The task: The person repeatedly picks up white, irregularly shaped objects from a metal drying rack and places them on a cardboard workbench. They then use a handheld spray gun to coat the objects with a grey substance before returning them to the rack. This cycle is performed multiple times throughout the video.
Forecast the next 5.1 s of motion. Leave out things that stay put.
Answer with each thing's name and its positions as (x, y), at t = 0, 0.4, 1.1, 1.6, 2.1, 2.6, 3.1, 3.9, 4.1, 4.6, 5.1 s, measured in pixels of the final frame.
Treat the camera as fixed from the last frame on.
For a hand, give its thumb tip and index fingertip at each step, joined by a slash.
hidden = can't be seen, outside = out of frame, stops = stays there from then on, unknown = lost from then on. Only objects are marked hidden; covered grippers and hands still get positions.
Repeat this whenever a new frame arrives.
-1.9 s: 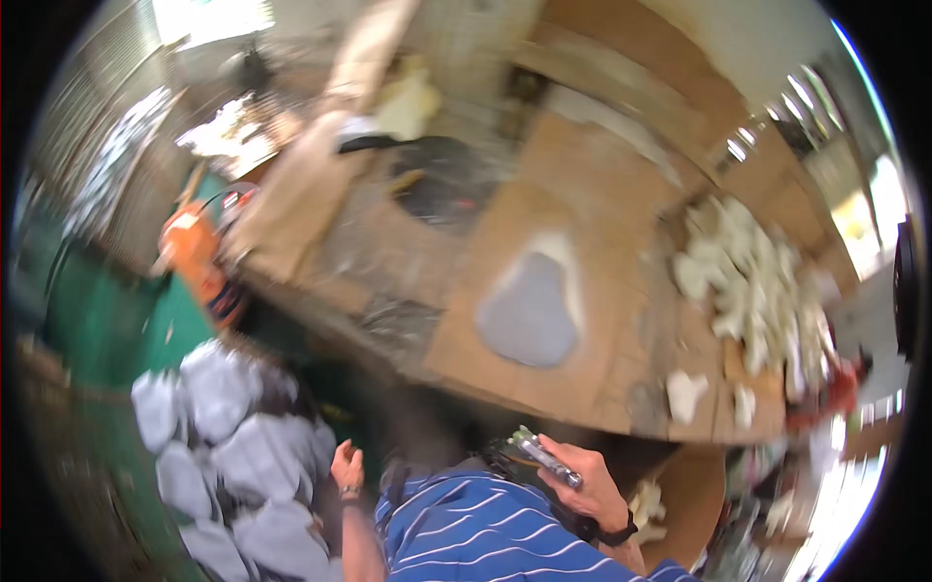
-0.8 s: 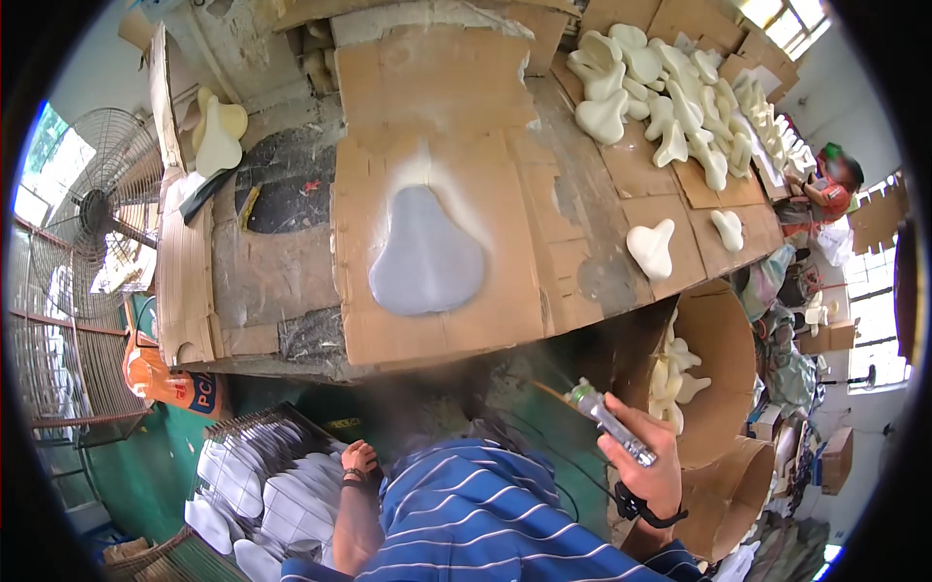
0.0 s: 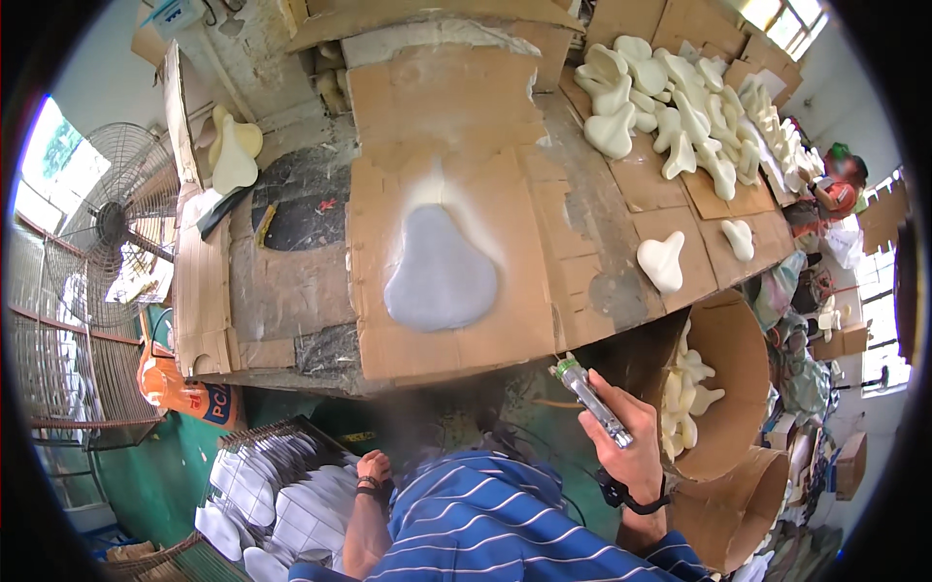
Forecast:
metal spray gun: (590, 400) (583, 410) (585, 432) (583, 419) (605, 436) (625, 416) (609, 395) (543, 434) (547, 451) (493, 528) (453, 527)
grey saddle cover: (438, 274) (438, 274) (438, 274) (438, 274) (438, 274) (437, 274) (432, 266) (272, 327) (284, 436) (290, 539) (343, 551)
left hand: (383, 453)/(381, 450) (381, 443)/(379, 441) (384, 453)/(383, 450) (380, 439)/(377, 434) (381, 369)/(379, 362) (398, 323)/(387, 311) (368, 280)/(375, 281) (267, 348)/(255, 356) (270, 485)/(271, 482) outside (365, 578)/outside
right hand: (587, 418)/(593, 373) (584, 432)/(588, 380) (582, 446)/(587, 403) (585, 445)/(587, 395) (618, 456)/(608, 406) (623, 433)/(629, 391) (612, 433)/(616, 373) (556, 458)/(544, 410) (554, 468)/(543, 432) (507, 539)/(470, 519) (466, 537)/(431, 516)

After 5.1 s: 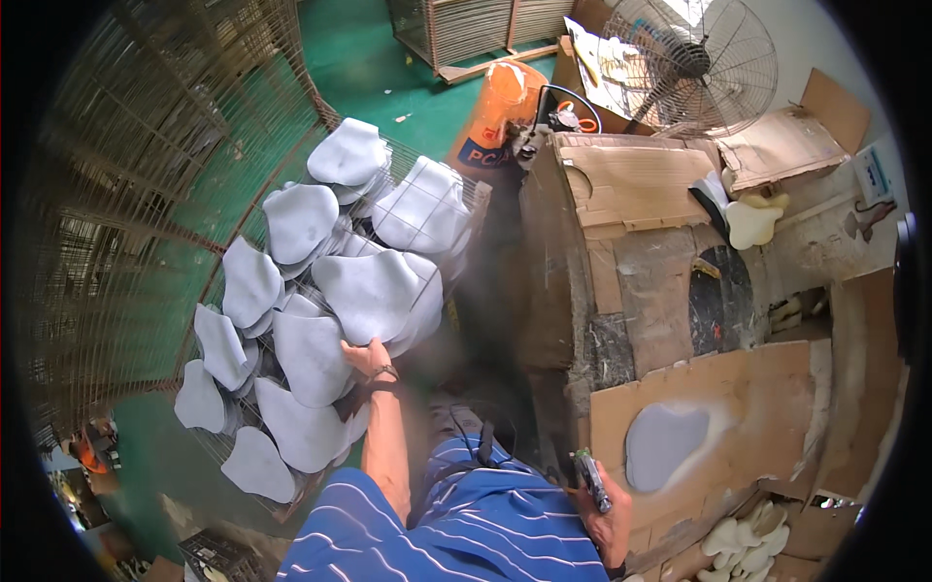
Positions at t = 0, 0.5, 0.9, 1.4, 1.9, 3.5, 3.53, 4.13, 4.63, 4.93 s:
metal spray gun: (591, 480) (603, 503) (631, 502) (628, 521) (623, 532) (637, 526) (639, 527) (620, 531) (632, 511) (643, 518)
grey saddle cover: (367, 294) (518, 329) stops
left hand: (372, 340)/(347, 334) (392, 330)/(371, 315) (485, 343)/(485, 336) (492, 335)/(495, 336) (614, 390)/(630, 381) (607, 391)/(630, 376) (606, 392)/(629, 378) (514, 351)/(516, 346) (498, 347)/(498, 346) (507, 344)/(504, 341)
right hand: (584, 489)/(594, 464) (591, 511)/(609, 485) (618, 507)/(643, 499) (617, 523)/(643, 517) (610, 531)/(638, 528) (624, 527)/(653, 523) (625, 528)/(654, 524) (608, 537)/(638, 526) (619, 514)/(649, 507) (632, 518)/(657, 514)

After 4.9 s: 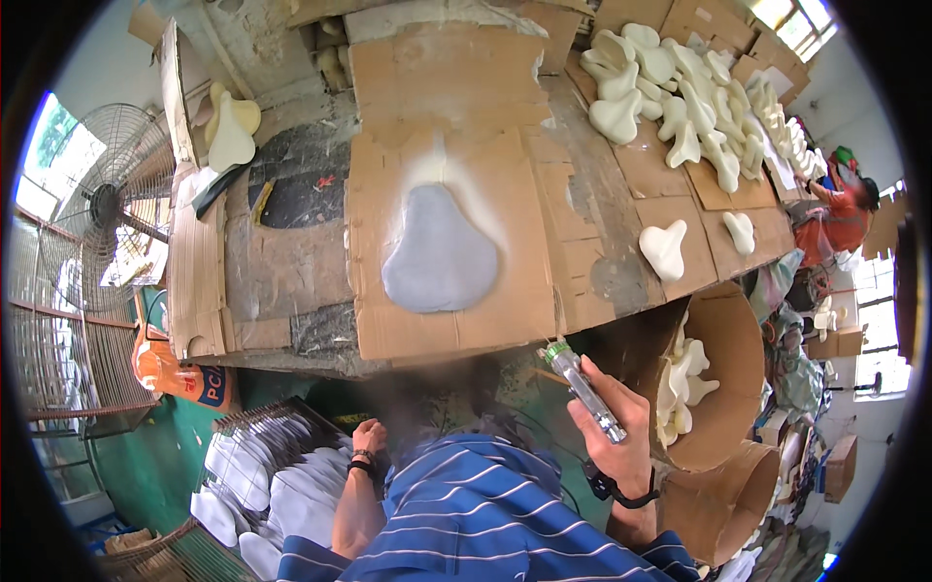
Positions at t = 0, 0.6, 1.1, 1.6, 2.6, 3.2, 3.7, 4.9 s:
metal spray gun: (582, 388) (569, 411) (600, 399) (598, 416) (588, 424) (607, 394) (559, 387) (481, 276)
grey saddle cover: (438, 255) (438, 255) (438, 255) (438, 255) (438, 255) (446, 249) (449, 233) (278, 263)
left hand: (378, 423)/(378, 421) (381, 425)/(382, 422) (381, 429)/(382, 425) (384, 426)/(384, 422) (365, 310)/(359, 303) (403, 294)/(398, 282) (403, 252)/(398, 260) (267, 316)/(259, 302)
right hand: (576, 406)/(586, 360) (569, 427)/(571, 379) (595, 419)/(606, 372) (597, 439)/(600, 389) (590, 449)/(588, 400) (600, 414)/(613, 365) (556, 403)/(560, 363) (484, 282)/(486, 280)

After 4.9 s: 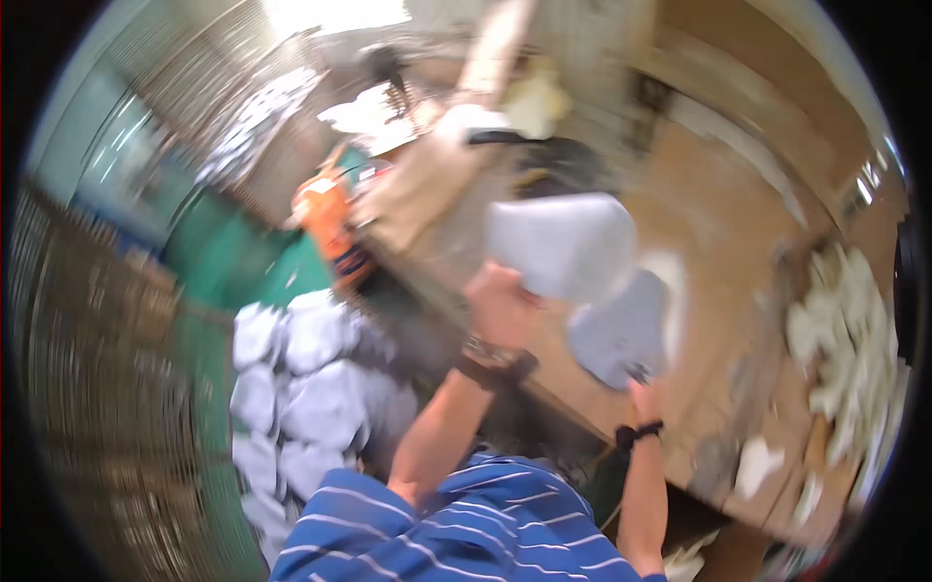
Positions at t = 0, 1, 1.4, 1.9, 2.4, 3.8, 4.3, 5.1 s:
metal spray gun: (638, 374) (571, 428) (548, 428) (542, 442) (492, 427) (507, 437) (596, 455) (620, 436)
grey saddle cover: (562, 244) (299, 301) (315, 329) stops
wire rack shelf: hidden hidden hidden hidden (176, 412) (354, 350) stops
left hand: (517, 269)/(518, 254) (283, 338)/(283, 324) (309, 361)/(296, 361) (308, 368)/(304, 359) (210, 361)/(198, 356) (373, 443)/(361, 431) (447, 400)/(444, 384) (452, 409)/(451, 405)
right hand: (637, 380)/(638, 381) (561, 437)/(571, 443) (541, 446)/(548, 437) (536, 456)/(543, 453) (489, 439)/(488, 413) (505, 452)/(507, 424) (590, 469)/(600, 453) (616, 444)/(619, 444)

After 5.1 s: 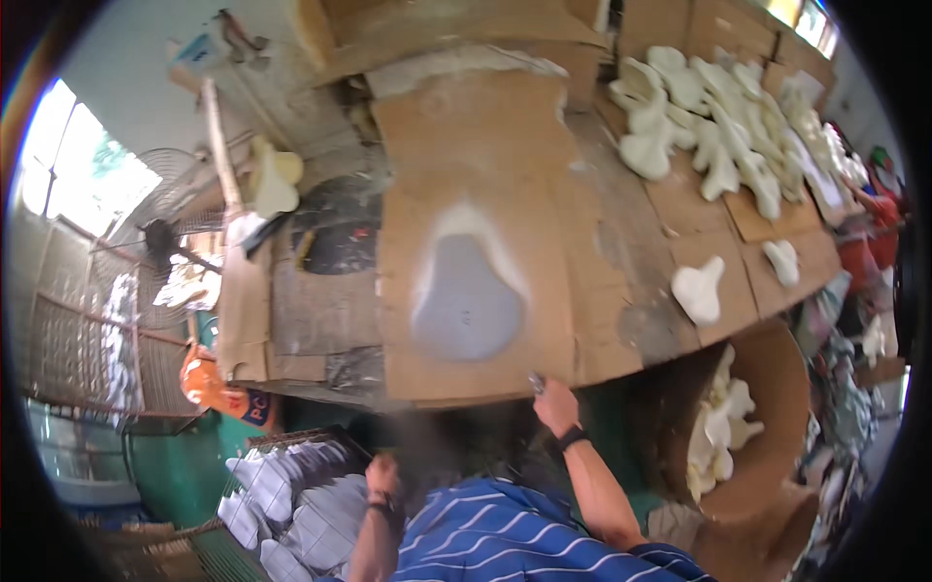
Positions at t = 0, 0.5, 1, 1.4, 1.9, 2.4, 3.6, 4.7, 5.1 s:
metal spray gun: (537, 384) (539, 382) (535, 382) (536, 382) (534, 378) (535, 383) (559, 476) (561, 503) (532, 491)
left hand: (396, 465)/(394, 463) (485, 357)/(482, 329) (490, 347)/(487, 321) (488, 337)/(479, 306) (476, 299)/(469, 272) (456, 269)/(446, 252) (391, 461)/(394, 463) stops
right hand: (539, 393)/(544, 390) (544, 395)/(547, 394) (539, 395)/(543, 393) (542, 396)/(546, 394) (540, 395)/(544, 392) (538, 394)/(543, 390) (547, 491)/(565, 455) (560, 518)/(572, 474) (528, 512)/(533, 468)

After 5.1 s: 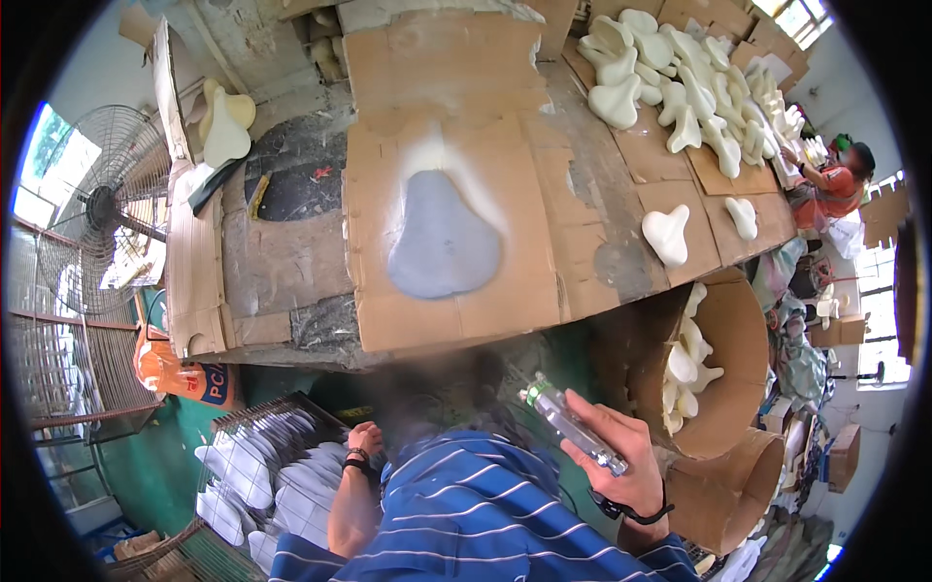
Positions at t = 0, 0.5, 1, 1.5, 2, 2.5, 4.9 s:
metal spray gun: (571, 423) (607, 404) (592, 422) (607, 421) (626, 434) (614, 437) (417, 446)
grey saddle cover: (441, 240) (441, 240) (441, 240) (441, 240) (441, 240) (441, 240) (216, 483)
left hand: (373, 425)/(373, 421) (378, 424)/(377, 419) (375, 412)/(376, 410) (379, 423)/(379, 420) (377, 408)/(377, 406) (385, 343)/(386, 346) (222, 513)/(205, 490)
right hand: (569, 447)/(570, 397) (599, 420)/(612, 372) (585, 444)/(594, 391) (596, 444)/(608, 394) (615, 454)/(633, 402) (607, 457)/(621, 407) (432, 456)/(405, 434)

